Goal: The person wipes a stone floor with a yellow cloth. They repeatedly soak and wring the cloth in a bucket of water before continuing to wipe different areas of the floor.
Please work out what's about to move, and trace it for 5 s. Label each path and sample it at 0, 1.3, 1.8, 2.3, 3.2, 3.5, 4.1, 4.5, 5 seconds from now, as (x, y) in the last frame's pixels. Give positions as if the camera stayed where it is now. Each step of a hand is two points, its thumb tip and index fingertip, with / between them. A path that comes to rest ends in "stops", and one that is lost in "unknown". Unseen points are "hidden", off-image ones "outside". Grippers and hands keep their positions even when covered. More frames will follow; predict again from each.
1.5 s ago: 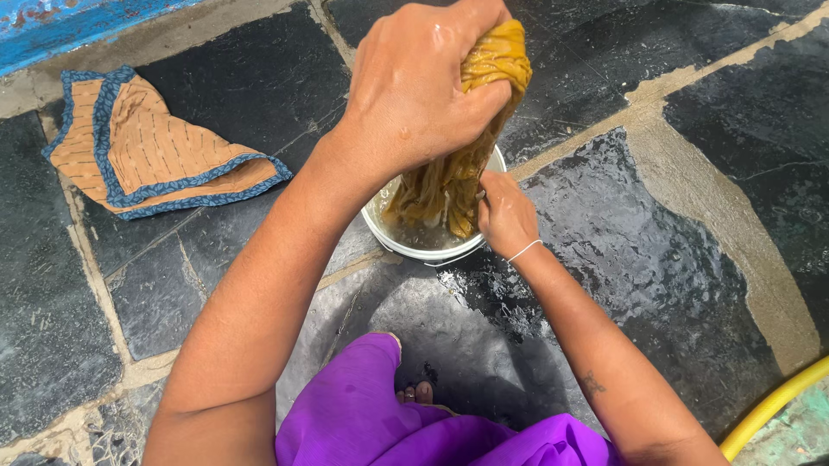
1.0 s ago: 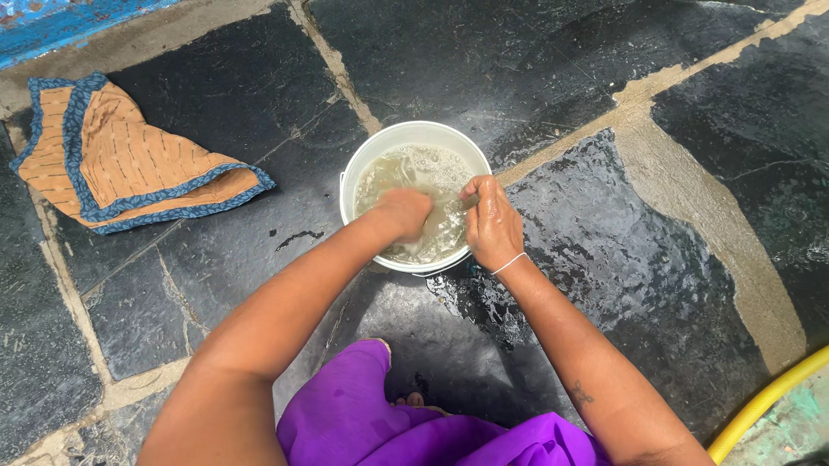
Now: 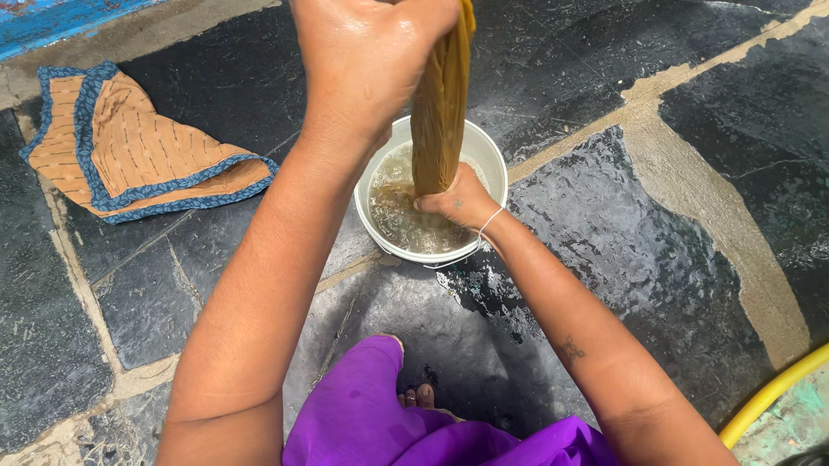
yellow cloth: (442, 104) (455, 145) (436, 180) (445, 206) (444, 186) (442, 211) (447, 198) (473, 187) (459, 193)
left hand: outside/(428, 11) (417, 153)/(468, 177) (450, 168)/(461, 177) (467, 207)/(473, 211) (452, 198)/(456, 190) (467, 227)/(468, 223) (466, 226)/(458, 197) (475, 198)/(488, 210) (490, 225)/(481, 210)
right hand: (416, 205)/(417, 184) (465, 91)/(486, 50) (456, 229)/(454, 199) (456, 146)/(442, 154) (479, 127)/(464, 142) (442, 163)/(451, 175) (448, 156)/(466, 169) (520, 123)/(472, 100) (433, 134)/(430, 130)

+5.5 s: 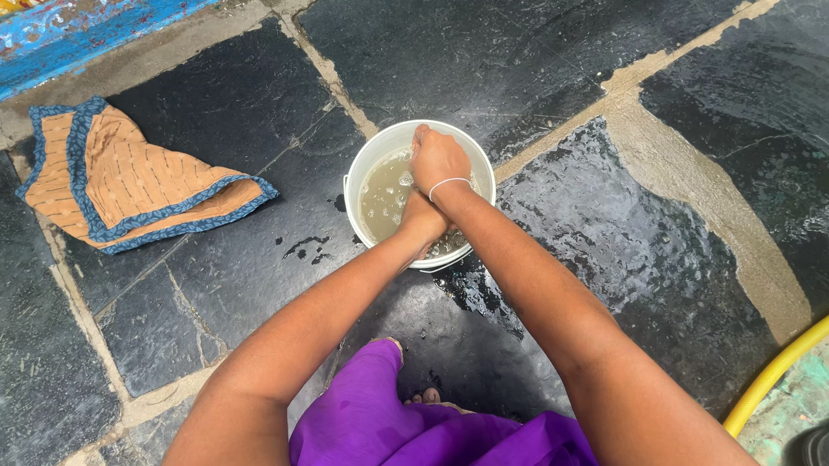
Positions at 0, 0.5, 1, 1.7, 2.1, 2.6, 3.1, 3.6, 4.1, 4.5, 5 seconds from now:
yellow cloth: (445, 191) (450, 187) (451, 206) hidden hidden (615, 152) (686, 218) (670, 244) (776, 277) (719, 277) (737, 215)
left hand: (464, 203)/(459, 200) (460, 220)/(472, 218) (476, 244)/(465, 226) (445, 158)/(436, 153) (441, 153)/(421, 144) (599, 210)/(574, 138) (679, 237)/(661, 212) (618, 229)/(613, 207) (634, 252)/(632, 231) (697, 272)/(690, 263) (661, 236)/(646, 239)
right hand: (421, 149)/(419, 150) (463, 109)/(432, 120) (414, 127)/(410, 139) (376, 100)/(385, 102) (382, 93)/(390, 90) (612, 170)/(594, 175) (721, 217)/(708, 180) (782, 268)/(784, 243) (788, 268)/(807, 264) (729, 275)/(731, 260) outside

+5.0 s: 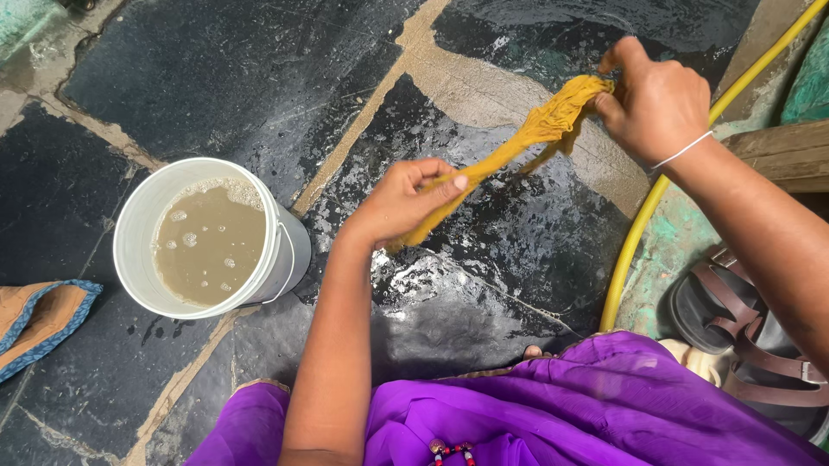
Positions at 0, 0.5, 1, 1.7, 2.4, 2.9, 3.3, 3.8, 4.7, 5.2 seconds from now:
yellow cloth: (525, 136) (471, 194) (473, 152) (518, 149) (547, 93) (496, 102) (479, 139) (614, 66) (655, 119) (711, 105)
left hand: (462, 183)/(461, 188) (470, 172)/(475, 170) (378, 145)/(392, 150) (438, 158)/(420, 149) (322, 80)/(306, 45) (205, 52)/(171, 8) (387, 53)/(365, 10) (416, 150)/(404, 119) (416, 214)/(377, 151) (407, 219)/(367, 163)
right hand: (598, 92)/(610, 67) (514, 172)/(508, 145) (589, 100)/(577, 114) (601, 52)/(590, 33) (755, 44)/(752, 38) (817, 41)/(828, 27) (586, 80)/(585, 35) outside (647, 104)/(678, 110) (700, 92)/(737, 86)

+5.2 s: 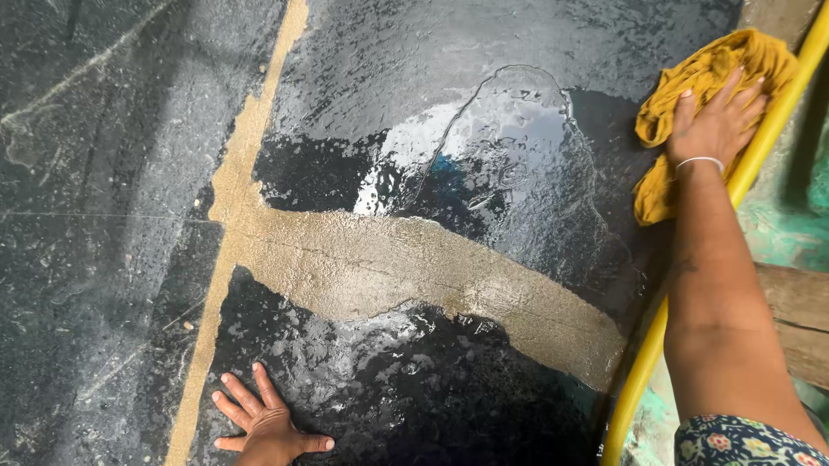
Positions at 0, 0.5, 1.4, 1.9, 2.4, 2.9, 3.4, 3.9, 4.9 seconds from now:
yellow cloth: (706, 110) (553, 64) (437, 134) (549, 156) (287, 408) outside (421, 251) (172, 319) (616, 341)
left hand: (333, 436)/(252, 369) (351, 443)/(266, 364) (343, 442)/(257, 361) (344, 441)/(248, 363) outside outside outside outside outside
right hand: (686, 94)/(743, 70) (498, 48)/outside (452, 160)/(452, 125) (512, 179)/(528, 147) (285, 461)/(266, 431) outside (377, 288)/(392, 240) (169, 378)/(150, 342) (557, 372)/(582, 342)

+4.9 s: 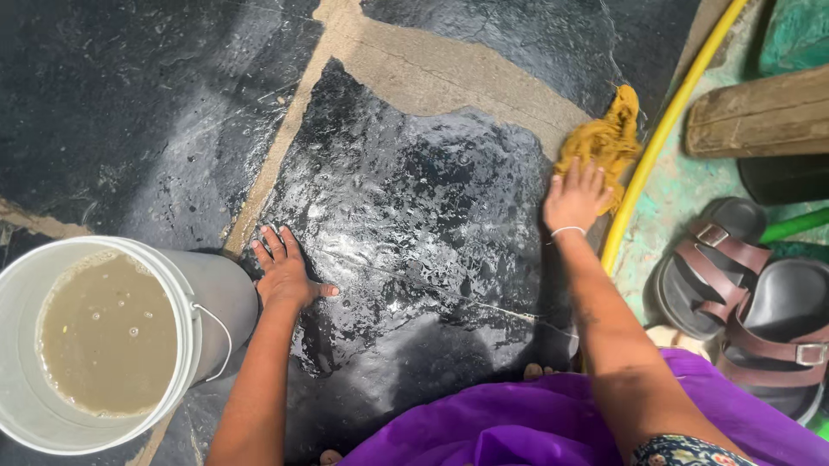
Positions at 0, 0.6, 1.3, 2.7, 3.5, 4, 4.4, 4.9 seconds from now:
yellow cloth: (601, 149) (343, 214) (575, 159) (572, 238) (542, 226) (352, 230) (522, 155) (485, 137)
left hand: (338, 297)/(280, 228) (346, 292)/(296, 227) (337, 295)/(283, 224) (346, 285)/(289, 212) (340, 289)/(285, 215) (342, 296)/(289, 220) (341, 296)/(288, 220) (345, 304)/(293, 228)
right hand: (556, 179)/(577, 159) (355, 232)/(348, 221) (570, 169)/(593, 149) (534, 261)/(567, 252) (577, 241)/(591, 222) (337, 273)/(337, 231) (521, 183)/(534, 152) (453, 160)/(471, 129)

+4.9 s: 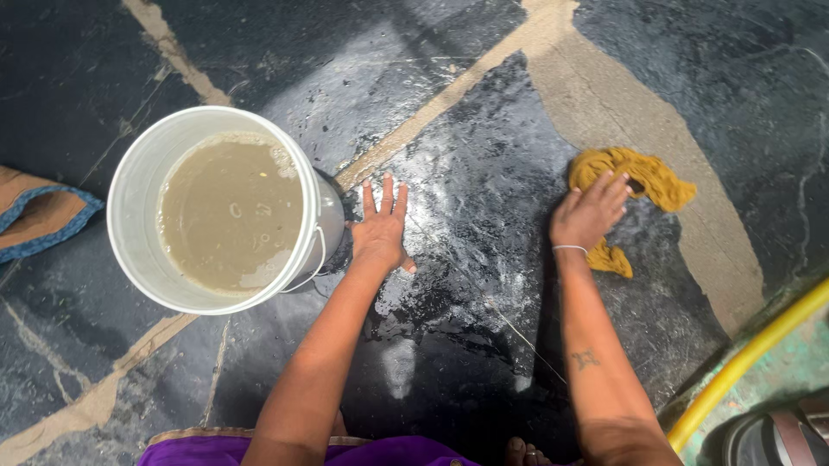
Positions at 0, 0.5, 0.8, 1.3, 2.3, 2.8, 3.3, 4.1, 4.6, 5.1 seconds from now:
yellow cloth: (622, 185) (428, 156) (434, 158) (412, 169) (372, 305) (372, 305) (372, 305) (372, 305) (372, 305) (349, 284)
white plastic bucket: (223, 211) (223, 211) (223, 211) (223, 211) (223, 211) (223, 211) (234, 173) outside outside outside
left hand: (413, 274)/(401, 181) (378, 304)/(360, 282) (324, 367)/(304, 354) (231, 430)/(205, 419) outside outside unknown
right hand: (576, 191)/(611, 170) (345, 171)/(339, 132) (359, 164)/(351, 129) (419, 202)/(412, 163) outside/(321, 454) (308, 342)/(280, 321) (263, 180)/(261, 153) outside outside (337, 331)/(322, 292)

